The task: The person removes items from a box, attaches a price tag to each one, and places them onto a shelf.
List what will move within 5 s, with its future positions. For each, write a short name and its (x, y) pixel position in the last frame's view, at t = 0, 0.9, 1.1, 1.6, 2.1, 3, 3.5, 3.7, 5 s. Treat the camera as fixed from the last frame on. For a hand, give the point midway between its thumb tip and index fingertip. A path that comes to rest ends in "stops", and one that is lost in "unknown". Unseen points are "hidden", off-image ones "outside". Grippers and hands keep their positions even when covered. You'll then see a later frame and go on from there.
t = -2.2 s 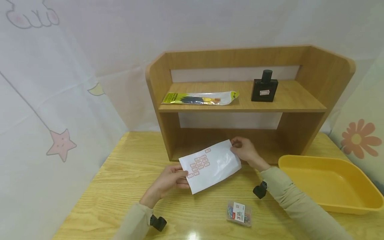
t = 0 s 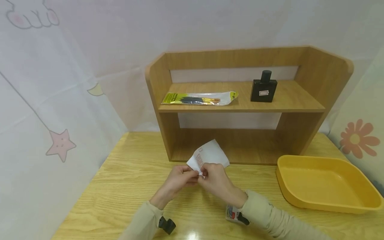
white sheet of red-bordered labels: (208, 158) (203, 153) (205, 155) (207, 159) (208, 163) (191, 185) (183, 188) stops
small red-bordered price sticker: (201, 173) (200, 172) (198, 172) (198, 172) (198, 173) (220, 189) (234, 193) (236, 194) (241, 204)
left hand: (194, 175) (193, 171) (193, 171) (193, 169) (190, 169) (160, 184) (160, 173) (188, 176) (233, 203)
right hand: (198, 176) (197, 172) (197, 174) (195, 176) (195, 176) (215, 188) (228, 192) (231, 193) (237, 202)

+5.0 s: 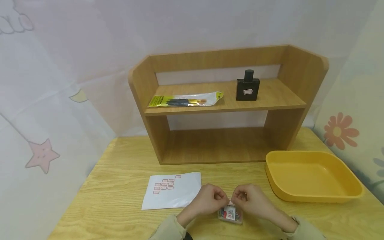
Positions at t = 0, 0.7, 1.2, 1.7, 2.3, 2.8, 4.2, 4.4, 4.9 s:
clear box of paper clips: (230, 213) (230, 213) (230, 213) (230, 213) (230, 213) (230, 211) (234, 189) (233, 174) (225, 152)
small red-bordered price sticker: (231, 203) (230, 206) (229, 207) (228, 209) (228, 208) (228, 208) (231, 187) (231, 172) (224, 150)
left hand: (223, 203) (221, 210) (219, 209) (219, 205) (211, 198) (161, 146) (142, 116) stops
right hand: (227, 201) (227, 209) (226, 207) (226, 207) (229, 204) (229, 210) (231, 184) (231, 171) (224, 149)

